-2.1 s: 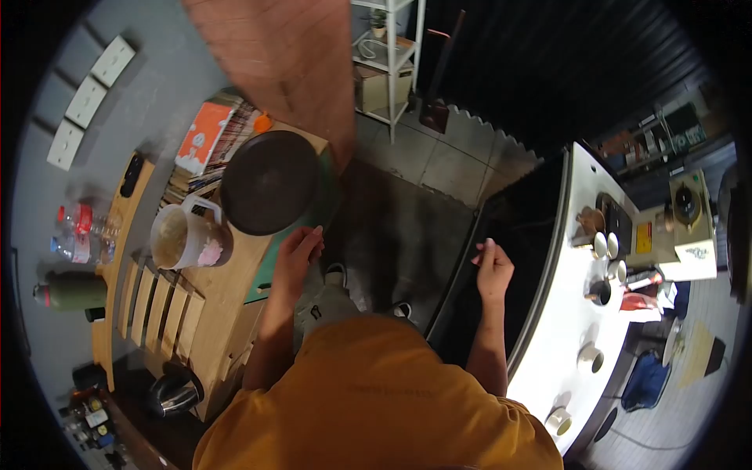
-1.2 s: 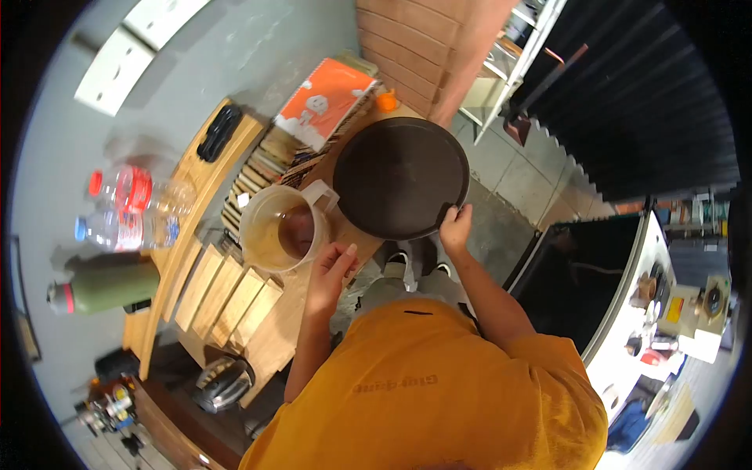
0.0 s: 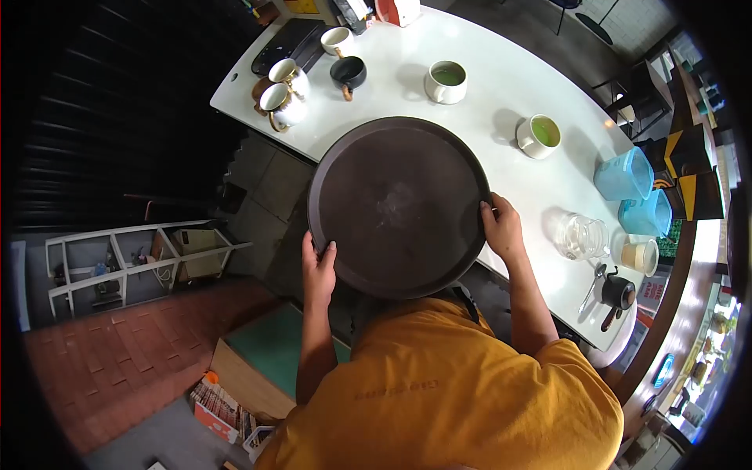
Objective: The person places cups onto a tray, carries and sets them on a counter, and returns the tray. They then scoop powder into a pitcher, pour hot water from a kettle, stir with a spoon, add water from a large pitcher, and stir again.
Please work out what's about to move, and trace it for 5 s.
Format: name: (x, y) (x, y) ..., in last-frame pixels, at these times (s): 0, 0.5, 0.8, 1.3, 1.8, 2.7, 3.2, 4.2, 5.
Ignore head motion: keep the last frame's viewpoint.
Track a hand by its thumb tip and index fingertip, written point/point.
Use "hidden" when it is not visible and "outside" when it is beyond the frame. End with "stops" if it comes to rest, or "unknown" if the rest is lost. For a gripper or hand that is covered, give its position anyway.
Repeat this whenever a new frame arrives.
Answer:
round dark brown tray: (398, 208) (425, 195) (430, 189) stops
white mug of light green tea: (538, 136) (538, 136) (538, 136) (538, 136) (540, 141) (488, 167) stops
white mug of dark green tea: (445, 82) (445, 82) (445, 82) (445, 82) (445, 82) (445, 82) (445, 81) (426, 124) (403, 162)
left hand: (333, 244)/(315, 229) (357, 216)/(344, 200) (360, 208)/(353, 194) (332, 232)/(339, 227) (177, 463)/(134, 446) (203, 448)/(166, 443) (255, 334)/(252, 316) (280, 243)/(270, 247) (322, 200)/(329, 206)
right hand: (485, 204)/(486, 198) (508, 208)/(512, 197) (510, 203)/(515, 196) (529, 137)/(518, 139) (534, 151)/(522, 152) (490, 189)/(488, 200) (435, 101)/(441, 104) (432, 142)/(424, 154) (414, 188)/(417, 195)

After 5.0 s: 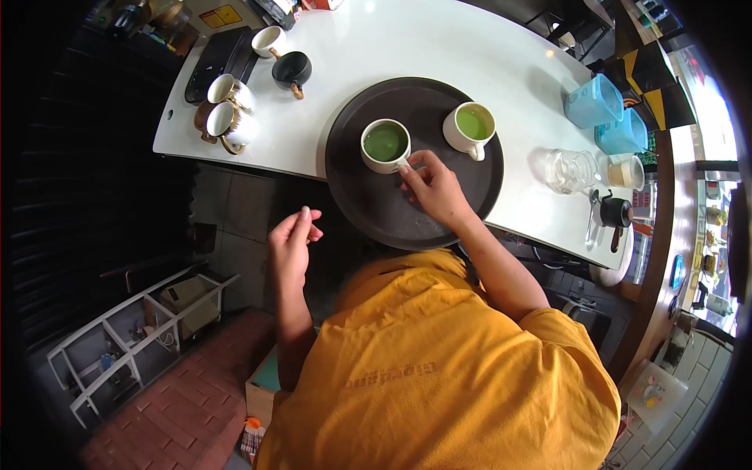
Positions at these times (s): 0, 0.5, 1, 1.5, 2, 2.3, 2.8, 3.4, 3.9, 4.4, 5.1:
round dark brown tray: (414, 162) (416, 162) (412, 166) (329, 212) (202, 293) (160, 291) (105, 231) (94, 161) (111, 97) (139, 46) outside
white mug of dark green tea: (385, 146) (512, 77) stops
left hand: (311, 212)/(319, 216) (325, 177)/(329, 186) (331, 184)/(335, 190) (252, 272)/(258, 269) (174, 342)/(179, 341) (146, 336)/(151, 334) (95, 274)/(98, 272) (78, 178)/(81, 181) (97, 96)/(100, 95) (135, 28)/(140, 27) outside
right hand: (405, 169)/(408, 175) (492, 142)/(495, 125) (492, 139)/(490, 120) (415, 133)/(411, 119) (213, 231)/(206, 215) (156, 236)/(151, 223) (104, 183)/(104, 176) (102, 133)/(107, 120) (117, 93)/(124, 80) (131, 61)/(141, 51) (167, 9)/(175, 4)

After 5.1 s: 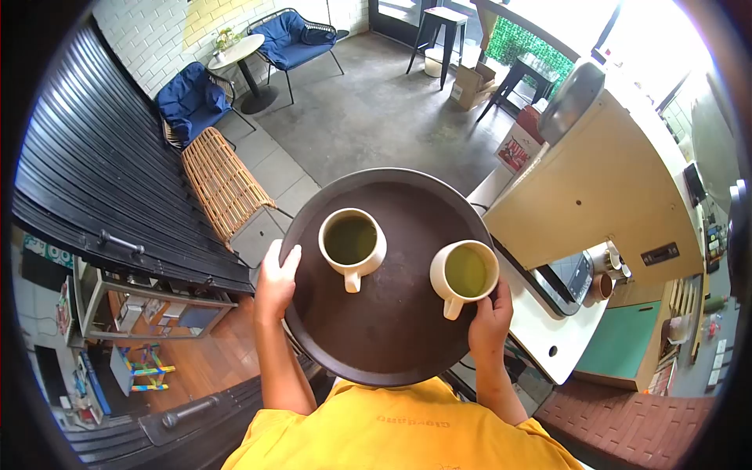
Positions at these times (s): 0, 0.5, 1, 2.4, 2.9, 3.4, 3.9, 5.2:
round dark brown tray: (387, 276) (353, 191) (316, 125) (446, 25) (469, 27) (496, 26) (503, 22) (512, 19)
white mug of light green tea: (464, 271) (464, 271) (464, 271) (464, 271) (494, 19) (519, 22) (535, 12) (571, 39)
left hand: (297, 245)/(282, 236) (274, 175)/(269, 173) (265, 112)/(279, 113) (415, 18)/(426, 24) (442, 12)/(450, 17) (472, 12)/(479, 17) (480, 9)/(487, 14) (490, 5)/(495, 9)
right hand: (483, 288)/(488, 269) (442, 197)/(442, 174) (389, 133)/(398, 122) (485, 31)/(492, 33) (487, 15)/(487, 21) (520, 20)/(514, 22) (537, 11)/(533, 13) (572, 37)/(570, 39)

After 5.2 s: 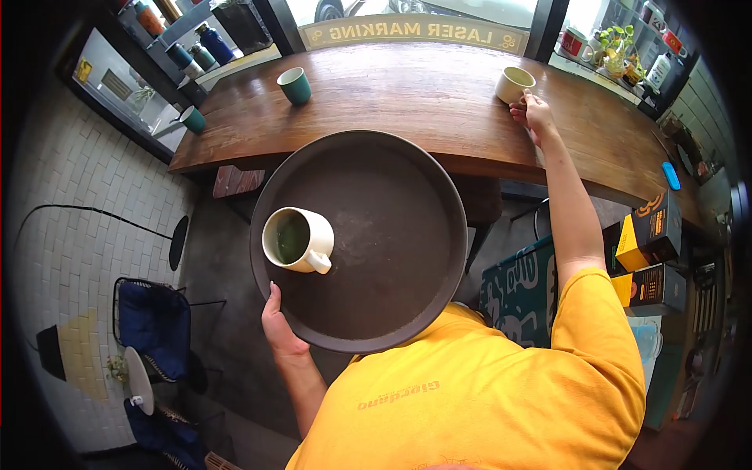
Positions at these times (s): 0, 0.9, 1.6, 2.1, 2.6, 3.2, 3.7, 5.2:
round dark brown tray: (358, 241) (356, 237) (420, 233) (430, 247) (400, 200) (437, 208) (451, 202) (445, 290)
white mug of dark green tea: (297, 240) (297, 240) (392, 197) (508, 195) (592, 153) (615, 123) (625, 127) (630, 135)
left hand: (275, 282)/(295, 269) (270, 265)/(290, 253) (332, 217)/(364, 216) (347, 214)/(374, 217) (299, 197)/(315, 194) (351, 203)/(351, 208) (375, 197)/(373, 201) (368, 221)/(388, 216)
right hand: (525, 90)/(519, 98) (536, 97)/(542, 104) (400, 233)/(389, 251) (547, 237)/(526, 258) (612, 176)/(600, 185) (622, 131)/(613, 137) (632, 134)/(625, 138) (500, 385)/(500, 357)

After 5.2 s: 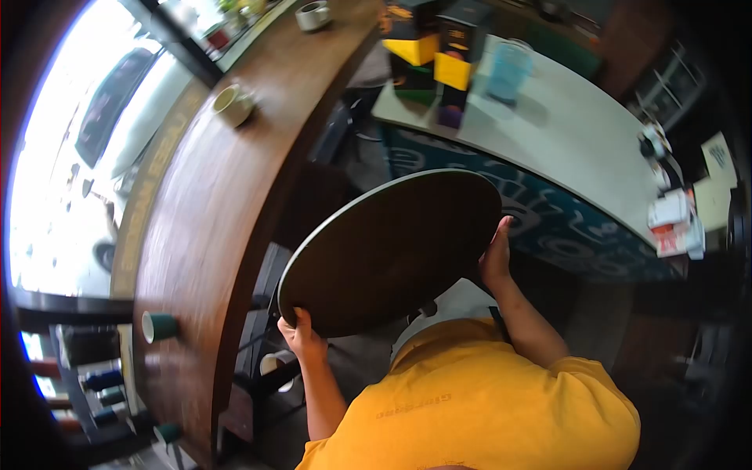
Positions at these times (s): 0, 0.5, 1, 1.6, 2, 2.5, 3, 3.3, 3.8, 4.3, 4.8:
round dark brown tray: (390, 253) (594, 305) (651, 381) (680, 376) (703, 337) (707, 284) (709, 236) (706, 213) (705, 186) (694, 140) (670, 105)
left hand: (297, 310)/(300, 288) (574, 290)/(571, 284) (671, 345)/(665, 340) (700, 338)/(694, 344) (716, 311)/(712, 309) (713, 276)/(709, 271) (715, 232)/(710, 229) (715, 210)/(709, 206) (715, 182)/(712, 176) (698, 134)/(693, 128) (681, 112)/(676, 111)
right hand: (507, 216)/(479, 210) (639, 365)/(627, 348) (648, 434)/(651, 420) (671, 419)/(668, 416) (701, 374)/(700, 368) (719, 307)/(715, 302) (724, 251)/(720, 245) (721, 227)/(716, 220) (716, 196)/(712, 189) (710, 154)/(705, 147) (686, 111)/(683, 109)

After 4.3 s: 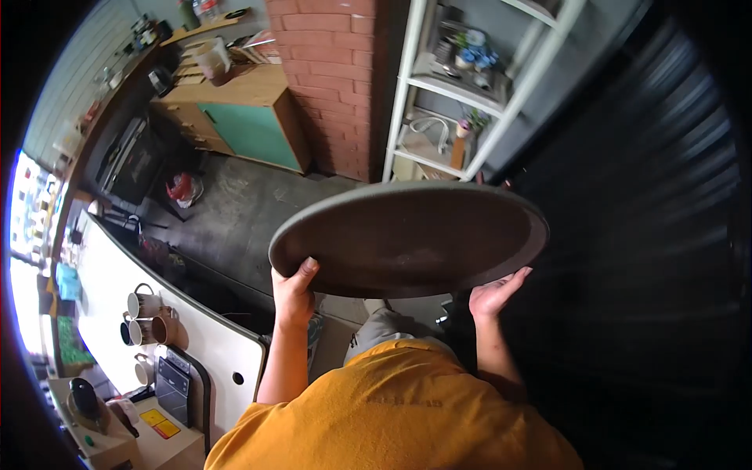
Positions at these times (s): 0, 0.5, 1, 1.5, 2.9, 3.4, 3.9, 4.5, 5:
round dark brown tray: (409, 240) (267, 175) (237, 129) (234, 98) (247, 81) (241, 83) (241, 83) hidden hidden
left hand: (316, 260)/(301, 236) (203, 223)/(205, 220) (186, 141)/(185, 153) (195, 103)/(192, 108) (211, 75)/(214, 82) (140, 120)/(149, 122) (97, 189)/(104, 187) (78, 229)/(83, 227) (76, 233)/(81, 248)
right hand: (530, 270)/(516, 239) (358, 147)/(350, 145) (281, 88)/(280, 81) (268, 73)/(270, 69) (261, 71)/(266, 69) (195, 87)/(197, 89) (136, 136)/(136, 137) (89, 184)/(90, 186) (71, 195)/(70, 197)

